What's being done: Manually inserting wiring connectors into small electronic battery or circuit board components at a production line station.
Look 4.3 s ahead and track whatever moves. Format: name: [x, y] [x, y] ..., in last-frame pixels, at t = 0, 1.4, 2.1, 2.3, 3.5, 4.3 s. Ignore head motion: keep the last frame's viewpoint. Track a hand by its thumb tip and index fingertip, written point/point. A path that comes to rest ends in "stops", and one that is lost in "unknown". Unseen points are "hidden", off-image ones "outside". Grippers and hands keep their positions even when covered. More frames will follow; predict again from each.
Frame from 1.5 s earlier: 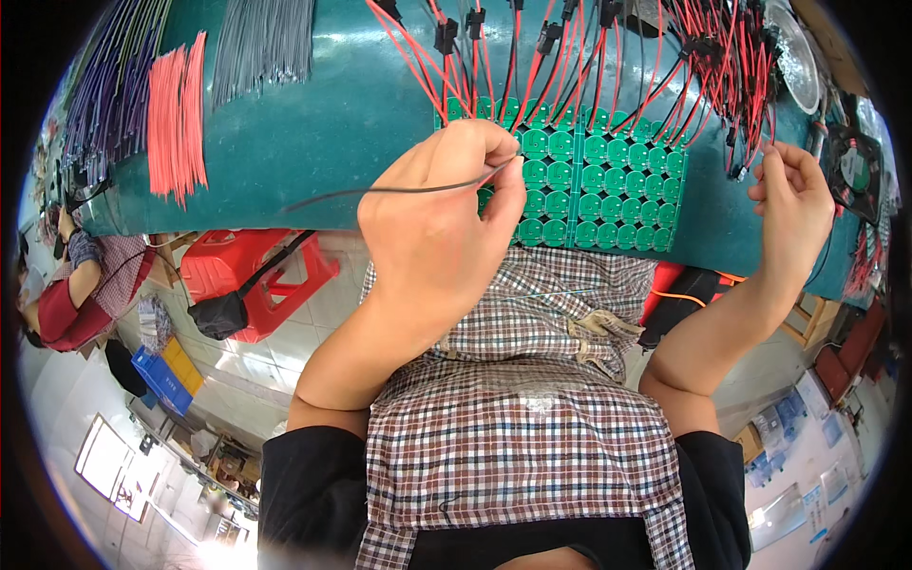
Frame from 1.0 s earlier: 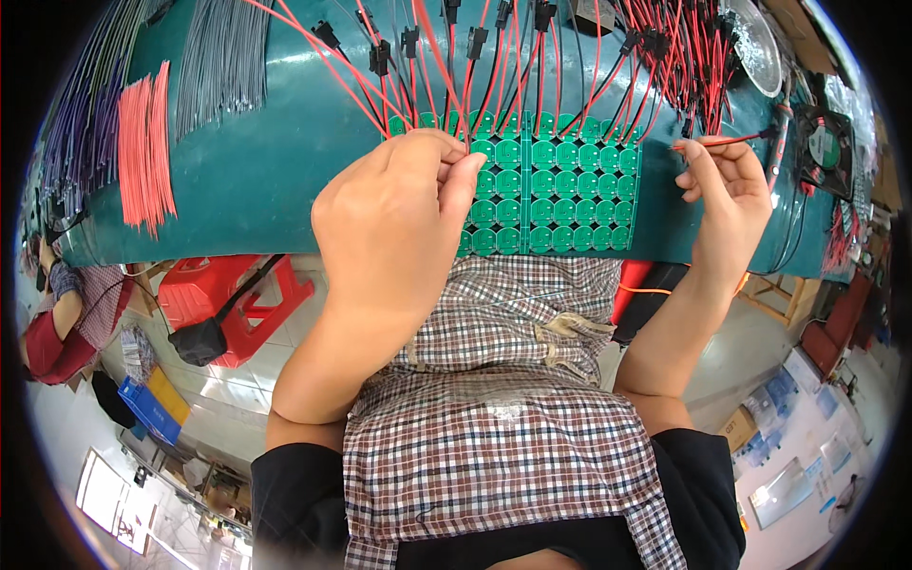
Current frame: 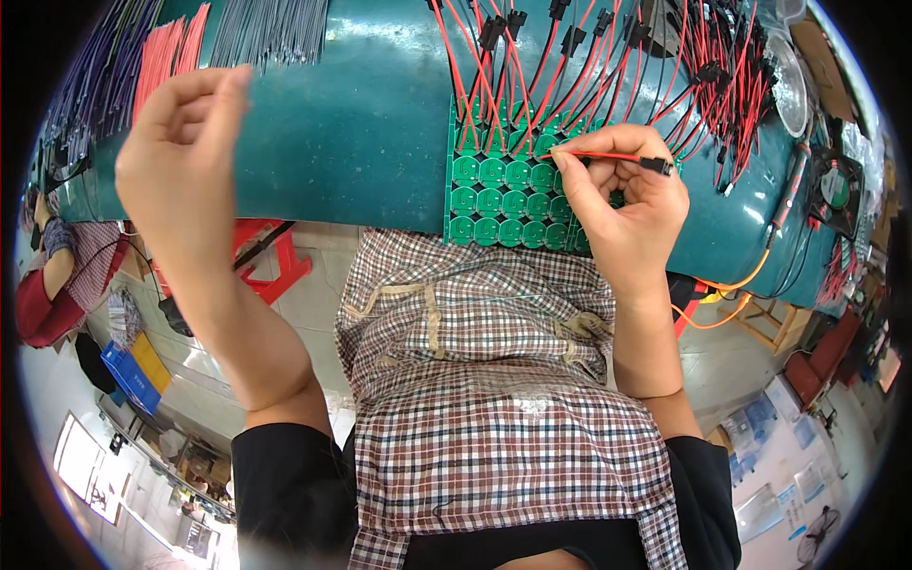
red-black lead with black connector: [610, 157] [618, 154] [616, 163] [611, 161] [555, 93] [555, 93]
red and gray wire pair: hidden [255, 46] [275, 88] [280, 121] [441, 261] [451, 257]
left hand: [233, 80]/[220, 83] [270, 2]/[258, 19] [278, 72]/[277, 59] [342, 127]/[335, 115] [516, 172]/[518, 164] [516, 166]/[522, 160]
right hand: [559, 157]/[574, 148] [569, 155]/[585, 141] [566, 159]/[576, 150] [563, 160]/[574, 151] [701, 154]/[695, 137] [730, 116]/[736, 117]

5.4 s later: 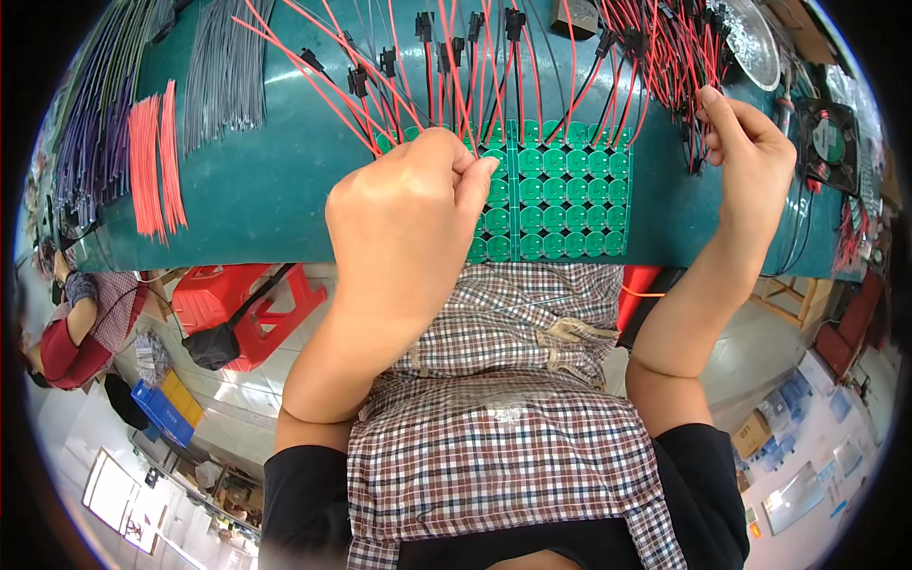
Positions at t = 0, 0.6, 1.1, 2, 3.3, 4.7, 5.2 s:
red and gray wire pair: [456, 78] [433, 78] hidden hidden hidden hidden hidden
red-black lead with black connector: [705, 78] [760, 97] [724, 129] [559, 185] [541, 177] [500, 112] [500, 112]
red and gray wire pair: hidden hidden hidden hidden [192, 117] [385, 242] [387, 252]
left hand: [482, 168]/[455, 175] [478, 172]/[459, 174] [264, 138]/[252, 146] [151, 168]/[146, 175] [193, 106]/[196, 97] [486, 187]/[479, 180] [488, 187]/[484, 178]
right hand: [706, 92]/[703, 100] [750, 123]/[747, 133] [685, 134]/[686, 125] [517, 173]/[534, 168] [513, 175]/[528, 157] [689, 96]/[707, 85] [692, 97]/[702, 101]

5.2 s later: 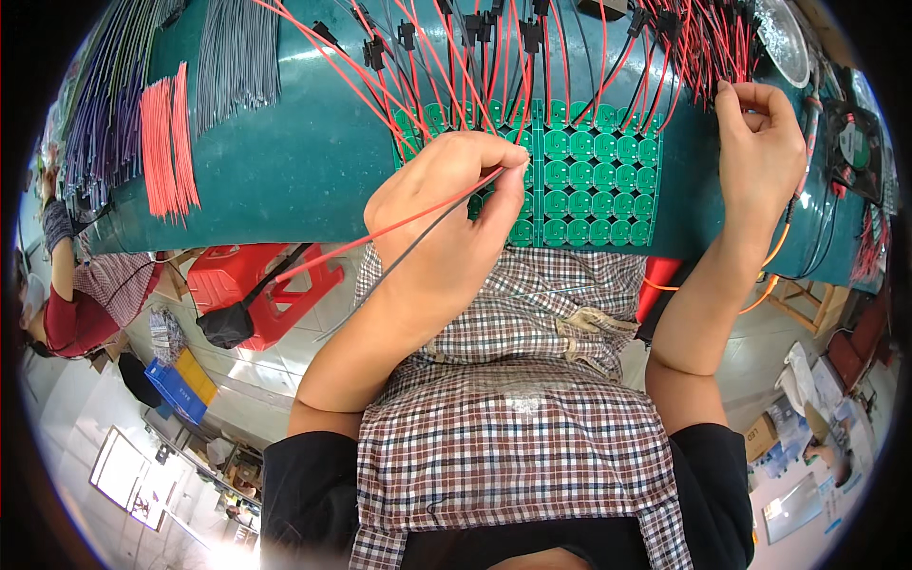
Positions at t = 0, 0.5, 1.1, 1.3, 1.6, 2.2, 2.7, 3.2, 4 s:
red and gray wire pair: [406, 232] [417, 222] [443, 58] [495, 55] [522, 58] hidden hidden hidden hidden
red-black lead with black connector: hidden [736, 80] [738, 132] [756, 125] [775, 108] [737, 125] [731, 152] [640, 146] [637, 158]
left hand: [513, 168]/[509, 159] [512, 166]/[509, 157] [516, 151]/[505, 135] [524, 146]/[510, 133] [523, 143]/[509, 140] [354, 114]/[338, 114] [165, 142]/[159, 146] [153, 141]/[146, 149] [239, 43]/[235, 54]
right hand: [723, 88]/[733, 93] [731, 89]/[740, 80] [709, 133]/[716, 128] [725, 138]/[736, 120] [759, 139]/[767, 127] [721, 126]/[725, 114] [672, 150]/[679, 132] [576, 154]/[582, 146] [577, 153]/[591, 144]

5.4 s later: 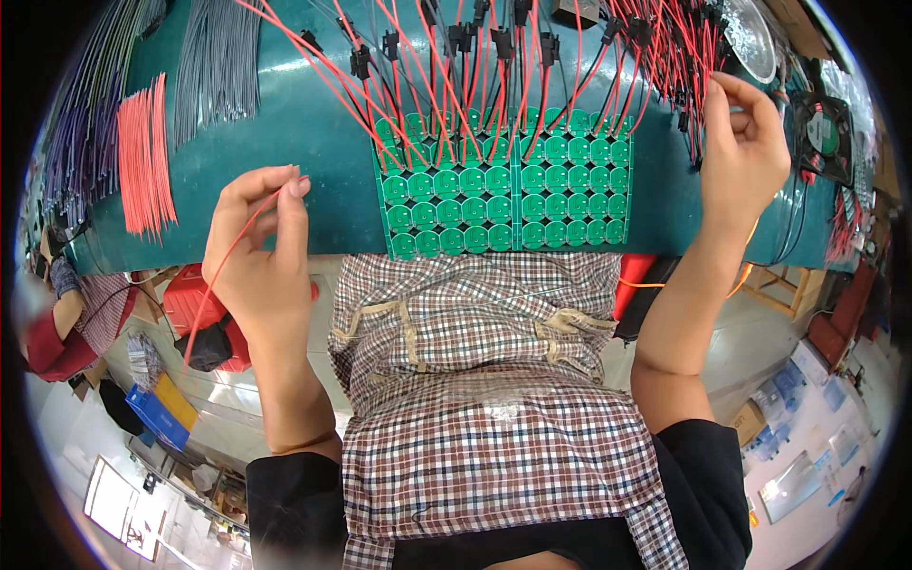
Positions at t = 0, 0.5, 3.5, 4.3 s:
red and gray wire pair: [228, 254] [392, 261] [423, 269] [453, 179]
left hand: [297, 184]/[291, 172] [501, 181]/[503, 165] [500, 166]/[506, 158] [521, 168]/[511, 156]
right hand: [711, 88]/[715, 81] [699, 53]/[706, 46] [682, 109]/[691, 108] [689, 112]/[699, 111]

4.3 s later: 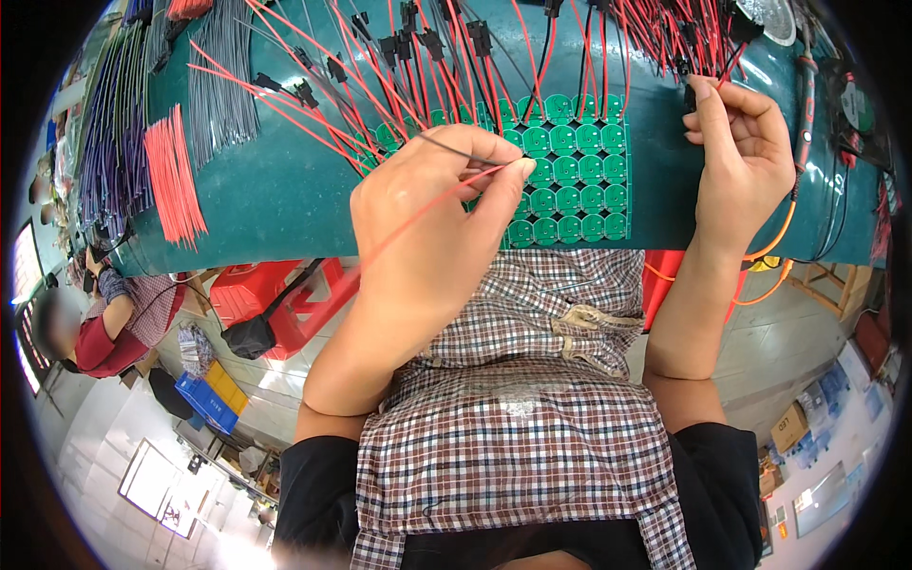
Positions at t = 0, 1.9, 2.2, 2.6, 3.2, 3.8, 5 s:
red-black lead with black connector: [728, 68] [610, 153] [580, 115] [572, 103] stops
red and gray wire pair: hidden hidden hidden hidden [194, 157] [192, 111] [424, 235]
red-black lead with black connector: hidden hidden hidden hidden hidden [718, 57] [697, 84]
left hand: [512, 164]/[499, 153] [184, 183]/[185, 188] [181, 188]/[183, 191] [194, 180]/[191, 191] [187, 155]/[184, 159] [203, 114]/[202, 124] [499, 188]/[502, 172]
right hand: [699, 85]/[712, 84] [566, 153]/[577, 140] [561, 145]/[582, 111] [568, 150]/[585, 152] [594, 165]/[604, 164] [723, 76]/[731, 75] [672, 103]/[677, 92]

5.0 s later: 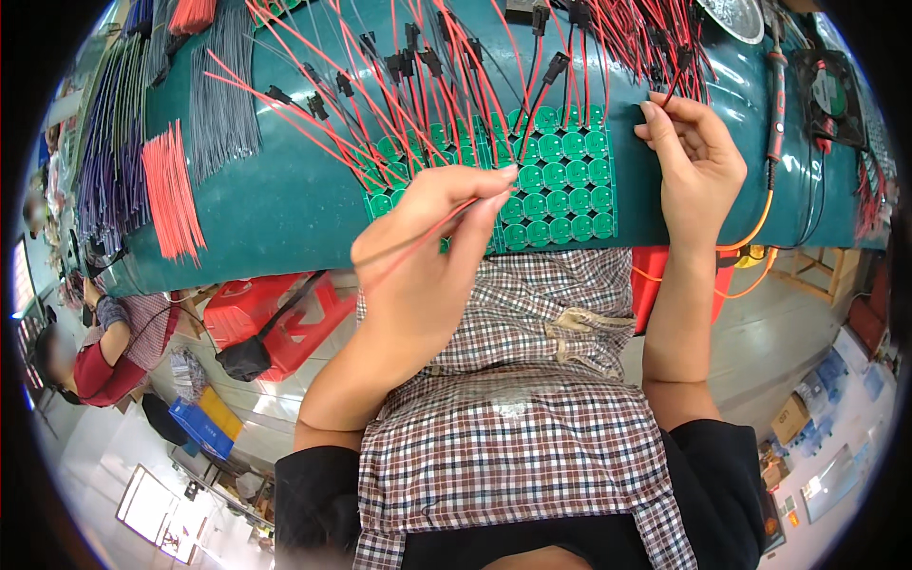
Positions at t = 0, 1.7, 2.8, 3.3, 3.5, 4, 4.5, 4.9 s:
red and gray wire pair: [420, 239] [426, 271] [512, 77] hidden hidden hidden hidden hidden
red-black lead with black connector: [671, 88] hidden [691, 170] [616, 153] [622, 158] [630, 160] [626, 162] [623, 169]
single red wire: hidden hidden hidden hidden hidden hidden [176, 180] [217, 101]
left hand: [489, 195]/[491, 178] [505, 173]/[504, 166] [528, 153]/[509, 155] [415, 145]/[400, 142] [197, 169]/[196, 173] [177, 204]/[175, 214] [170, 177]/[164, 182] [220, 107]/[219, 120]

